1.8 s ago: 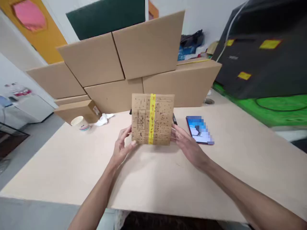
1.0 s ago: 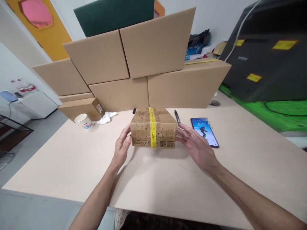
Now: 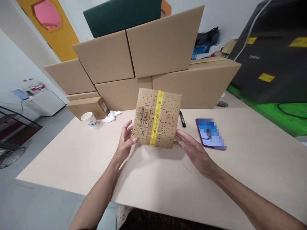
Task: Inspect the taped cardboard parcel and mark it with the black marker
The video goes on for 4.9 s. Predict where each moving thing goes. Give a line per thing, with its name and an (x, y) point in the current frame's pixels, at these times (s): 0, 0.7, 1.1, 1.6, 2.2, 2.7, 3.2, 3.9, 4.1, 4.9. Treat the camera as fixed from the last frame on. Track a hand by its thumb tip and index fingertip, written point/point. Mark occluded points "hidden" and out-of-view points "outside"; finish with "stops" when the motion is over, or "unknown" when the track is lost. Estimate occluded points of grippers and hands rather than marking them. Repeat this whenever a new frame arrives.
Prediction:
cardboard parcel with yellow tape: (156, 119) (156, 130) (163, 128) (159, 133) (159, 130) (160, 131) (160, 128) (155, 134) (155, 135) (155, 130)
left hand: (136, 138)/(132, 122) (128, 135)/(127, 119) (139, 148)/(133, 118) (129, 131)/(133, 122) (138, 137)/(134, 120) (141, 144)/(135, 122) (140, 150)/(133, 121) (131, 132)/(128, 125) (136, 131)/(135, 125) (140, 140)/(134, 120)
right hand: (181, 143)/(174, 130) (189, 133)/(181, 123) (192, 128)/(180, 123) (195, 128)/(182, 124) (196, 129)/(187, 122) (208, 128)/(192, 122) (194, 128)/(187, 123) (193, 135)/(185, 138) (188, 133)/(182, 137) (187, 133)/(181, 126)

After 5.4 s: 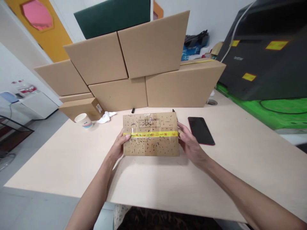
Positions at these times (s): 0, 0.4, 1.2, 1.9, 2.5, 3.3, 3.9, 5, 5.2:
cardboard parcel with yellow tape: (151, 134) (152, 154) (165, 125) (161, 123) (141, 119) (146, 122) (150, 124) stops
black marker: (174, 111) (174, 111) hidden hidden (175, 118) (196, 118) (186, 134) (164, 149) (162, 151)
left hand: (130, 135)/(134, 126) (128, 137)/(137, 137) (135, 130)/(132, 124) (148, 138)/(138, 123) (130, 126)/(127, 123) (133, 128)/(128, 121) (137, 130)/(131, 120) stops
right hand: (178, 131)/(173, 123) (184, 131)/(172, 127) (179, 131)/(173, 126) (167, 145)/(166, 130) (181, 122)/(175, 121) (198, 111)/(200, 114) (185, 130)/(185, 128) (155, 141)/(155, 143) (154, 141)/(153, 144)

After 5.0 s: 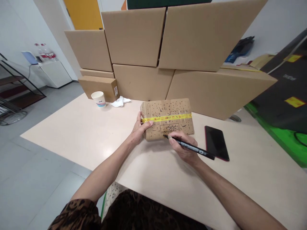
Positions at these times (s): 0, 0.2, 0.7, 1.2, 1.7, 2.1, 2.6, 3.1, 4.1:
black marker: (190, 147) (188, 149) (188, 149) (189, 149) (191, 145) (191, 145) (193, 145) (196, 145) (201, 143)
right hand: (170, 137)/(170, 139) (169, 137)/(168, 139) (168, 138)/(169, 141) (169, 137)/(170, 141) (171, 135)/(173, 140) (172, 134)/(174, 139) (174, 136)/(176, 142) (176, 135)/(179, 141) (181, 133)/(182, 140)

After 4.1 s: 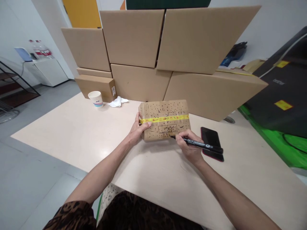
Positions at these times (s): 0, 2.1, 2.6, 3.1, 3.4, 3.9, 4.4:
black marker: (198, 144) (206, 141) (207, 142) (207, 138) (207, 137) (214, 140) (212, 140)
right hand: (178, 134)/(179, 141) (185, 133)/(186, 139) (185, 131)/(187, 137) (186, 129)/(188, 135) (187, 129)/(189, 135) (189, 131)/(190, 137) (189, 131)/(190, 136)

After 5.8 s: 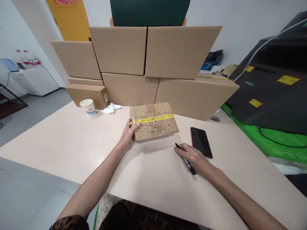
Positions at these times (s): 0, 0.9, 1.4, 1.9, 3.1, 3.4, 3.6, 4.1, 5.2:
cardboard parcel with yellow tape: (154, 121) (155, 124) (155, 125) (155, 127) (159, 129) stops
black marker: (186, 160) (178, 158) (178, 158) (178, 143) hidden hidden hidden hidden (182, 132)
left hand: (141, 122)/(138, 118) (127, 116)/(138, 114) (135, 121)/(129, 110) (138, 121)/(137, 116) (132, 119)/(138, 119) (134, 121)/(137, 114) (138, 123)/(138, 115) (140, 124)/(136, 119) (139, 125)/(133, 119)
right hand: (183, 151)/(174, 153) (178, 134)/(175, 126) (184, 132)/(182, 120) (177, 146)/(173, 137) (188, 133)/(183, 125) (193, 134)/(188, 123) (191, 134)/(186, 122) (188, 130)/(186, 124) (194, 140)/(207, 135)

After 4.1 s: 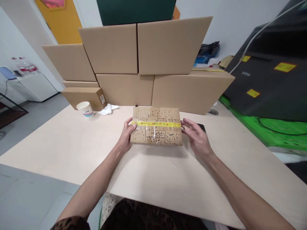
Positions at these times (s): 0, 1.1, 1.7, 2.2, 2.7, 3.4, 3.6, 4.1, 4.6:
cardboard parcel with yellow tape: (156, 127) (157, 126) (153, 124) stops
smartphone with red edges: (201, 129) (196, 137) (198, 145) (157, 163) (150, 158) (145, 157) (145, 156) (146, 157) (202, 140)
left hand: (137, 123)/(134, 119) (136, 124)/(130, 119) (134, 122)/(127, 118) stops
right hand: (184, 126)/(183, 120) (192, 135)/(205, 129) (208, 145)/(209, 139) (174, 155)/(177, 142) (168, 151)/(172, 140) (165, 147)/(168, 137) (165, 147)/(168, 137) (164, 145)/(168, 136) (213, 138)/(216, 136)

